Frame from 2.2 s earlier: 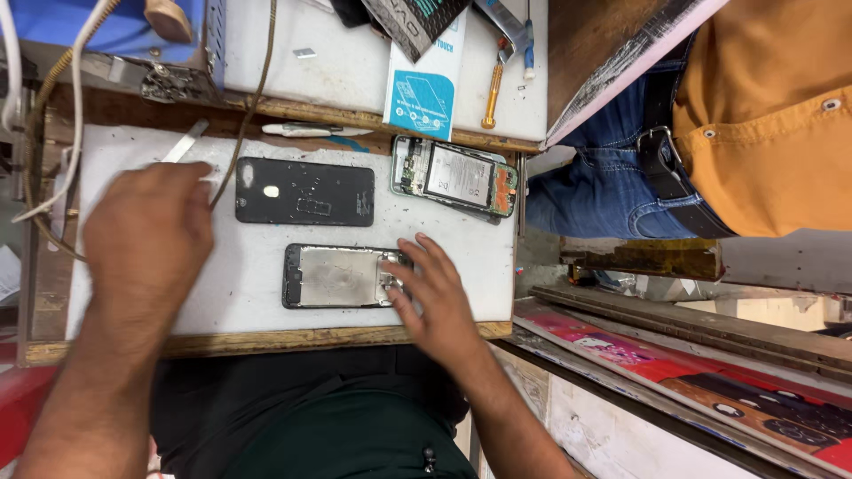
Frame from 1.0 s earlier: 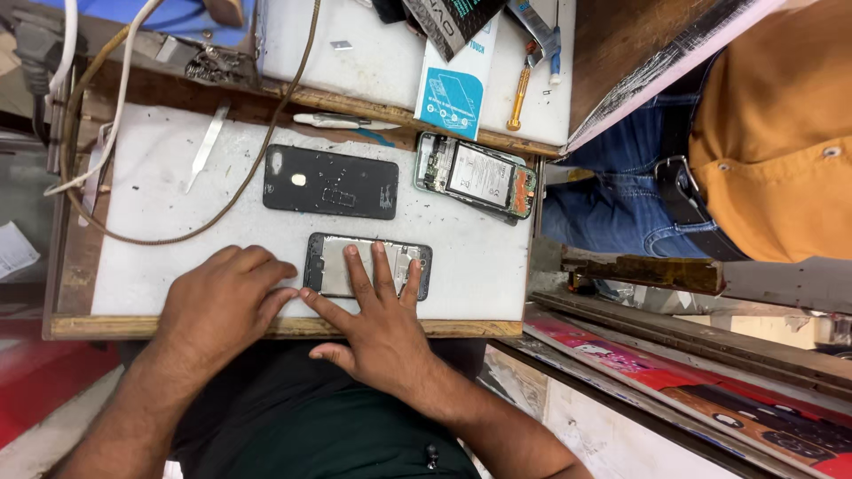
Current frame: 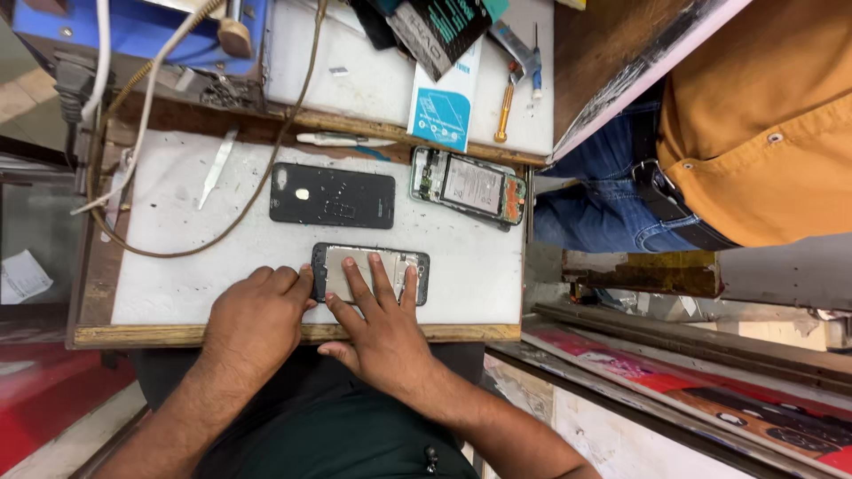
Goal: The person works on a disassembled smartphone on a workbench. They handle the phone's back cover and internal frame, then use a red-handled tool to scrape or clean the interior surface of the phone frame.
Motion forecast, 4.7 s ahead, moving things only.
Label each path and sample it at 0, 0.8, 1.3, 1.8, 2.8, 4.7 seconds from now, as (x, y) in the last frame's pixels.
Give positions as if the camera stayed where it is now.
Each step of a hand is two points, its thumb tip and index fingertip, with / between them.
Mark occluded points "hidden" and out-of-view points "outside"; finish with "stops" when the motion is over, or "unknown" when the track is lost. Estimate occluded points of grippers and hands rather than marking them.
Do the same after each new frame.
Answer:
black and teal cardboard box: (443, 28) (443, 28) (443, 28) (443, 28) outside (456, 11)
left hand: (308, 305)/(306, 275) (294, 302)/(300, 282) (298, 314)/(304, 280) (447, 176)/(472, 162) (502, 50)/outside outside
right hand: (323, 355)/(331, 296) (295, 350)/(304, 286) (301, 350)/(305, 288) (298, 351)/(304, 291) (295, 348)/(301, 290) (294, 313)/(290, 275)

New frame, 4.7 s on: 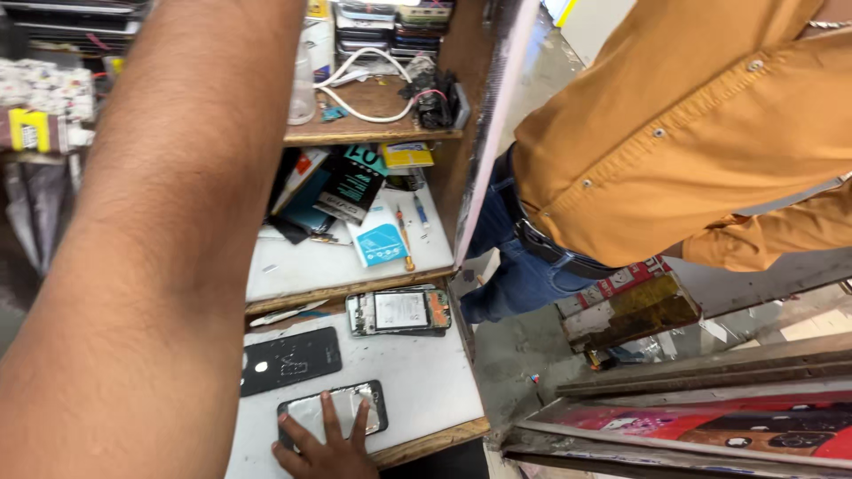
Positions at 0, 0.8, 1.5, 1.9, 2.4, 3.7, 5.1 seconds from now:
red-handled screwdriver: hidden hidden (221, 428) (221, 360) (228, 365) (235, 394) hidden
left hand: (352, 34)/(337, 2) (221, 245)/(195, 240) (204, 441)/(205, 421) (245, 370)/(179, 330) (253, 370)/(204, 328) (261, 399)/(211, 363) (284, 401)/(294, 370)
right hand: (272, 474)/(264, 438) outside/(270, 452) stops

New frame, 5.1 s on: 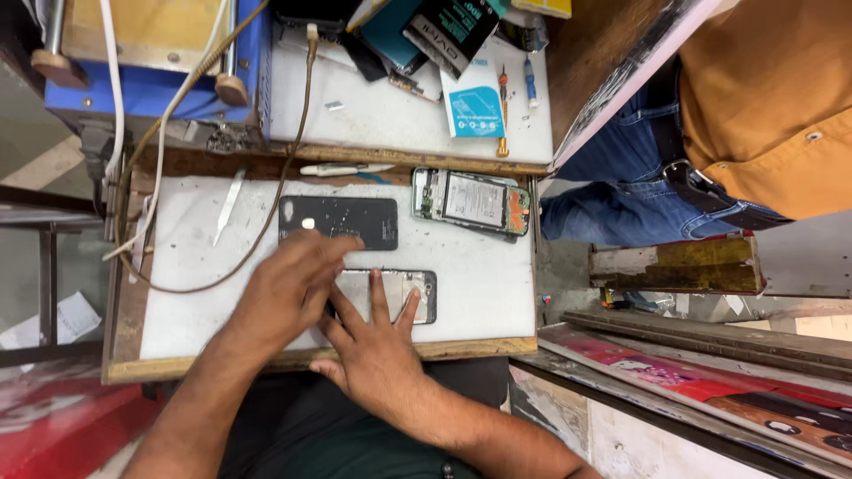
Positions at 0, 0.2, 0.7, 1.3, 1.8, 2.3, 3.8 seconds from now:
red-handled screwdriver: hidden hidden hidden hidden hidden (270, 208) (275, 298)
left hand: (342, 270)/(359, 239) (340, 262)/(349, 231) (340, 273)/(352, 246) (336, 282)/(365, 255) (335, 284)/(362, 259) (290, 211)/(250, 164) (303, 299)/(253, 263)
right hand: (313, 370)/(319, 312) (314, 369)/(319, 312) (315, 369)/(316, 309) (314, 368)/(319, 307) (317, 369)/(319, 308) (311, 371)/(314, 312) (348, 349)/(340, 319)

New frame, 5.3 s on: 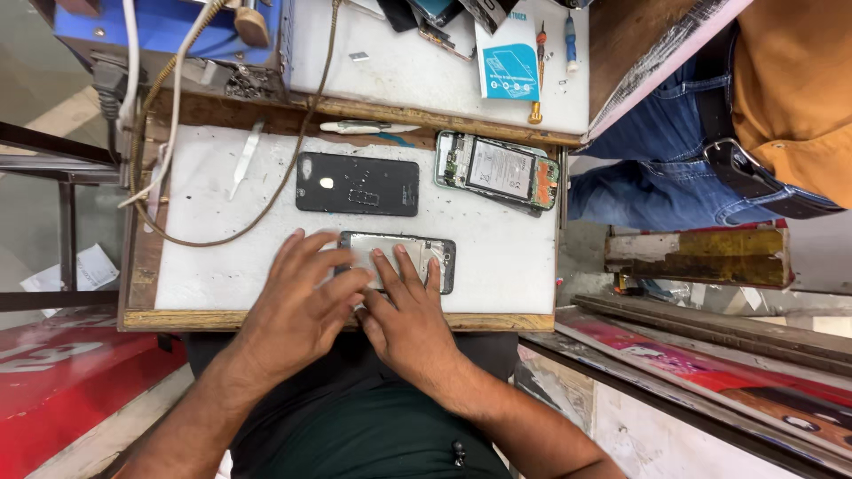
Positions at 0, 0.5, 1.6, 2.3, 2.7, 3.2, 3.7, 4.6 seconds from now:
red-handled screwdriver: hidden hidden hidden hidden (341, 272) (333, 135) (280, 209) (306, 241)
left hand: (349, 298)/(363, 273) (351, 287)/(357, 265) (355, 313)/(374, 282) (348, 319)/(380, 297) (349, 277)/(353, 238) (352, 138)/(328, 79) (301, 210)/(255, 166) (341, 245)/(295, 200)
right hand: (365, 317)/(361, 287) (368, 321)/(363, 293) (365, 321)/(361, 291) (365, 323)/(363, 294) (362, 321)/(359, 290) (376, 319)/(368, 308) (404, 309)/(395, 304) (368, 300)/(363, 272)

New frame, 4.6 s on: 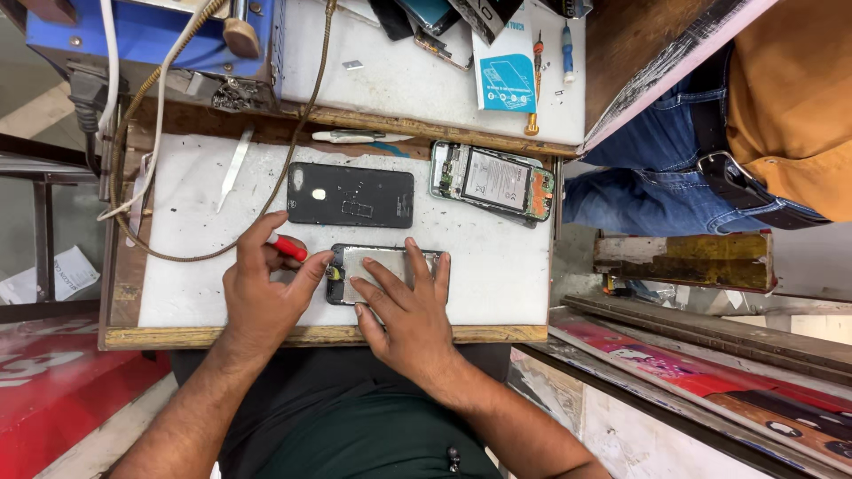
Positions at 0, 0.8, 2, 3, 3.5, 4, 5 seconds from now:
red-handled screwdriver: (296, 251) (297, 258) (330, 282) hidden hidden hidden hidden
left hand: (332, 255)/(284, 210) (334, 261)/(285, 218) (347, 286)/(329, 266) (343, 299)/(360, 291) (350, 307)/(380, 285) stops
right hand: (360, 310)/(354, 281) (360, 310)/(356, 282) (393, 309)/(384, 301) (398, 305)/(388, 299) (481, 281)/(468, 273) (452, 281)/(448, 264) (429, 291)/(442, 252)

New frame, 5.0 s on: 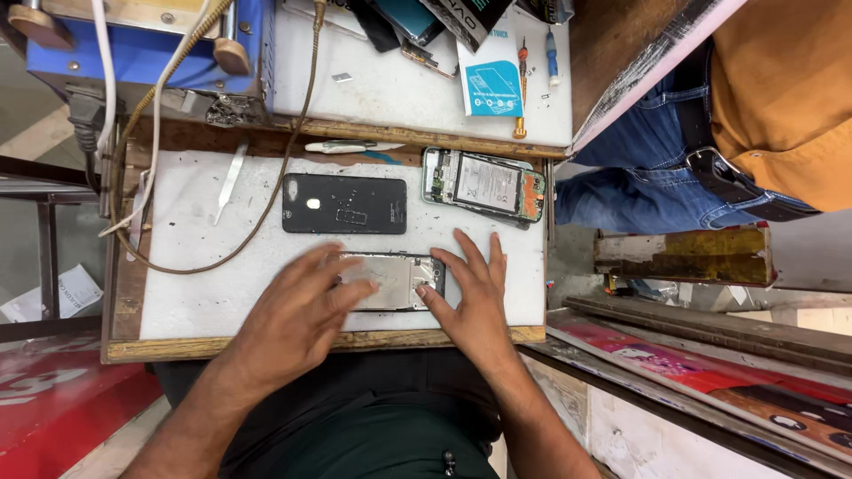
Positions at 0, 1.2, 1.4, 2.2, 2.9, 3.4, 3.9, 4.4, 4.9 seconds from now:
red-handled screwdriver: hidden (306, 173) (321, 167) (412, 243) (395, 222) (393, 220) (445, 261) (424, 249) hidden
left hand: (342, 306)/(367, 284) (325, 179)/(294, 121) (341, 171)/(313, 111) (428, 261)/(405, 205) (417, 239)/(390, 185) (413, 230)/(384, 179) (429, 271)/(466, 251) (433, 257)/(438, 217) (437, 275)/(474, 251)
right hand: (422, 295)/(433, 256) (436, 293)/(429, 279) (445, 292)/(438, 277) (441, 294)/(450, 282) (448, 284)/(446, 277) (441, 287)/(441, 278) (447, 286)/(446, 279) (443, 287)/(444, 282) (450, 285)/(448, 277)

